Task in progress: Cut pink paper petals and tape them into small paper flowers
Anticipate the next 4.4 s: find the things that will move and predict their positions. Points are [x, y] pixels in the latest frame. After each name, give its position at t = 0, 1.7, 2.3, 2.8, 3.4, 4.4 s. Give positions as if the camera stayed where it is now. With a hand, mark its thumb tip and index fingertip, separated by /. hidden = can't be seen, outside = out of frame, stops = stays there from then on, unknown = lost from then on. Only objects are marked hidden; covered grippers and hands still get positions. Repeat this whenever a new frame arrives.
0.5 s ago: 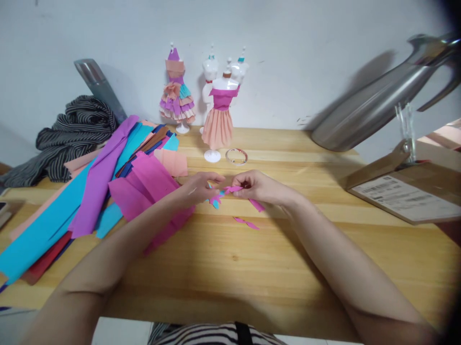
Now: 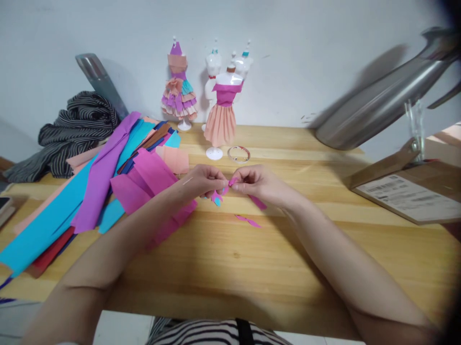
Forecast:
blue thread snips: hidden hidden [265, 184] [248, 186] [243, 176] hidden
right hand: [229, 187]/[235, 190] [237, 186]/[234, 189] [276, 194]/[277, 193] [250, 189]/[252, 188] [248, 178]/[242, 181] [236, 184]/[243, 189]

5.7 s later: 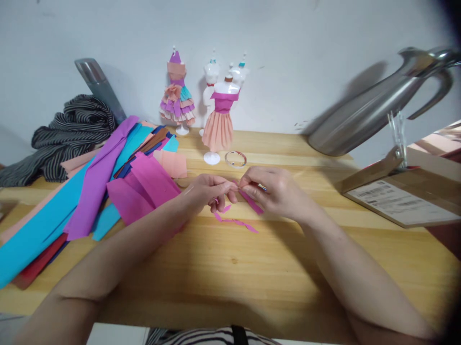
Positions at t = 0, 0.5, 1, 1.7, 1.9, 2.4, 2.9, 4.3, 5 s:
blue thread snips: hidden hidden hidden hidden hidden [259, 187] [265, 188] [238, 177] [235, 178]
small pink paper petal: [238, 188] [235, 189] [235, 187] [234, 187] [234, 187] [228, 186] [226, 182] [226, 176] [226, 176]
left hand: [238, 188]/[236, 198] [236, 190]/[234, 197] [236, 194]/[232, 194] [233, 192]/[231, 196] [232, 192]/[230, 196] [231, 186]/[226, 192] [228, 182]/[223, 187] stops
right hand: [243, 185]/[244, 194] [242, 185]/[242, 193] [240, 186]/[241, 192] [238, 187]/[240, 194] [238, 187]/[237, 192] [264, 198]/[270, 198] [267, 189]/[269, 194] [240, 180]/[231, 185] [238, 182]/[231, 188]

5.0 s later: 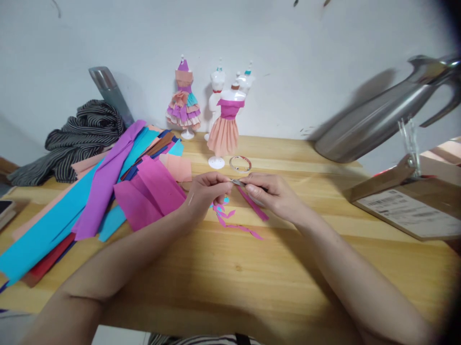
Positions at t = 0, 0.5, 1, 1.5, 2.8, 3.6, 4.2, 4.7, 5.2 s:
blue thread snips: [241, 183] [240, 184] [242, 186] [264, 182] [272, 191] stops
small pink paper petal: [231, 181] [231, 182] [234, 184] [214, 194] [225, 204] [214, 197] stops
left hand: [231, 184]/[229, 189] [232, 186]/[229, 191] [233, 188]/[231, 191] [212, 198]/[211, 200] [223, 203]/[224, 206] [197, 191]/[207, 196] [197, 199]/[209, 206] [200, 200]/[205, 209] [204, 203]/[204, 208]
right hand: [244, 187]/[237, 193] [243, 189]/[234, 192] [243, 190]/[237, 196] [263, 186]/[261, 184] [232, 201]/[233, 205] [220, 200]/[223, 207] [214, 200]/[216, 203] [216, 200]/[220, 207] [220, 199]/[222, 207]

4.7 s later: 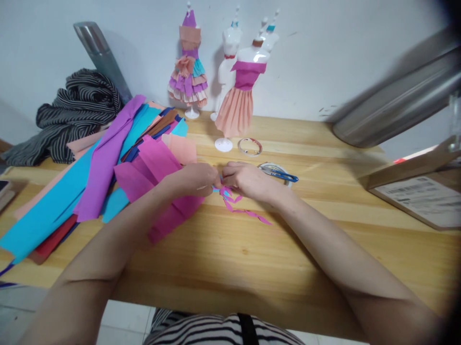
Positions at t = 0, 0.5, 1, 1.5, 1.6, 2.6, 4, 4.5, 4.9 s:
pointed pink paper petal: [238, 198] [238, 198] [238, 198] [238, 198] [238, 198] [238, 197] [228, 182] stops

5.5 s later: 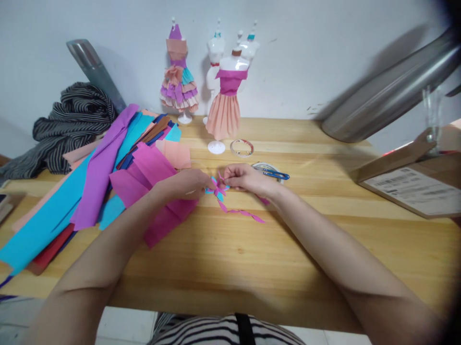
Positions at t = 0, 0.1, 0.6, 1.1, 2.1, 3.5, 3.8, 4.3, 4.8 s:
pointed pink paper petal: [220, 183] [220, 183] [222, 181] [224, 181] [229, 169] [223, 172] [225, 173] [221, 181] [221, 184]
left hand: [201, 189]/[209, 196] [201, 188]/[207, 197] [209, 175]/[215, 169] [219, 186]/[214, 189] [221, 167]/[217, 176] [228, 176]/[220, 185] [226, 175]/[217, 186] [219, 178]/[213, 184] [213, 170]/[214, 172]
right hand: [224, 184]/[228, 182] [224, 186]/[228, 185] [225, 186]/[229, 185] [228, 182]/[229, 183] [230, 171]/[231, 176] [228, 174]/[230, 176] [228, 174]/[231, 177] [225, 182]/[228, 184] [223, 182]/[227, 186]

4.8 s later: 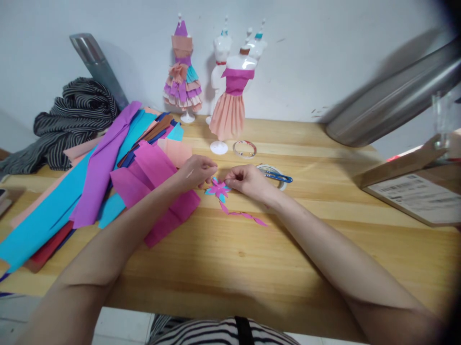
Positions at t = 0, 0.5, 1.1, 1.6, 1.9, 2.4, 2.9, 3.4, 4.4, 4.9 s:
pointed pink paper petal: [223, 185] [228, 164] [226, 175] [220, 185] stops
left hand: [215, 171]/[217, 173] [230, 170]/[229, 172] [224, 184]/[217, 191] [215, 182]/[205, 188] [215, 182]/[203, 189] [212, 184]/[205, 191] [209, 185]/[218, 191] [208, 187]/[212, 194] stops
right hand: [226, 183]/[229, 187] [231, 165]/[234, 169] [230, 174]/[227, 169] [227, 186]/[229, 191] [227, 185]/[230, 190] [225, 185]/[230, 190] [227, 186]/[230, 191] [226, 186]/[230, 191] [232, 185]/[225, 190] [230, 192]/[222, 200]

